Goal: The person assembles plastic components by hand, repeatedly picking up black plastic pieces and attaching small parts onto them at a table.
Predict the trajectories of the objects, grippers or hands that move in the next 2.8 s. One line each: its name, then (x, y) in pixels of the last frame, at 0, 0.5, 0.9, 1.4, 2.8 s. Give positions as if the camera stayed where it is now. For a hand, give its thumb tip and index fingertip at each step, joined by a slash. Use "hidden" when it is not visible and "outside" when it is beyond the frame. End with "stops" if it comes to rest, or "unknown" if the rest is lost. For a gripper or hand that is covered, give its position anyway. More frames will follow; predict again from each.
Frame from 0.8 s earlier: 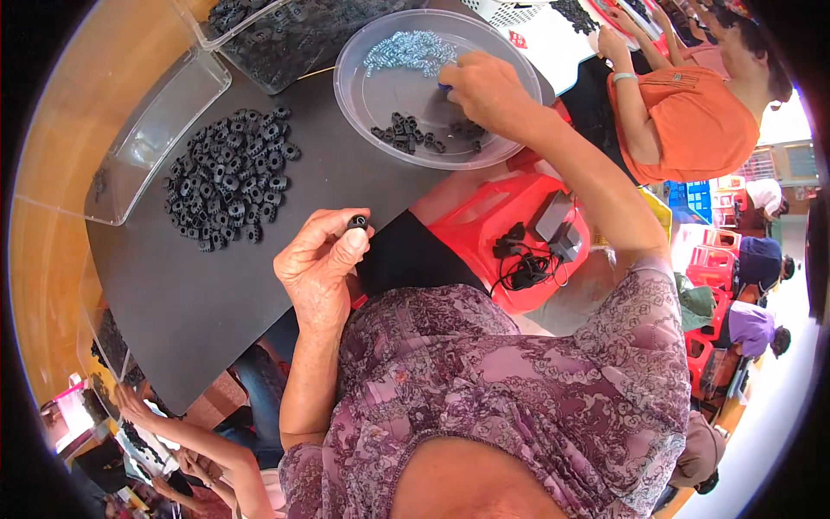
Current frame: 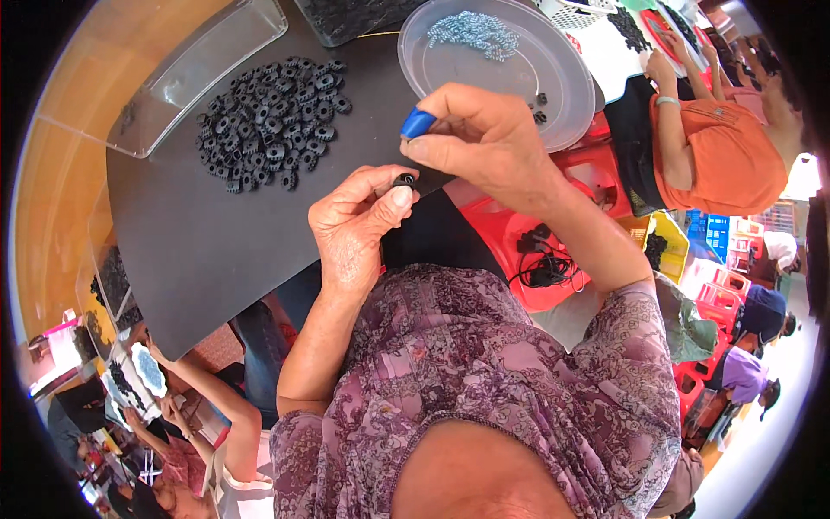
black oval plastic housing: (405, 182) (391, 187) (389, 188) (391, 189) (375, 186)
small black plastic insert: (406, 139) (396, 174) (399, 181) (396, 181) (379, 179)
left hand: (412, 190)/(407, 173) (394, 194)/(391, 175) (392, 197)/(390, 177) (399, 201)/(394, 179) (388, 193)/(381, 179)
right hand: (419, 148)/(418, 137) (413, 175)/(406, 157) (416, 178)/(408, 160) (410, 181)/(405, 171) (394, 176)/(404, 166)

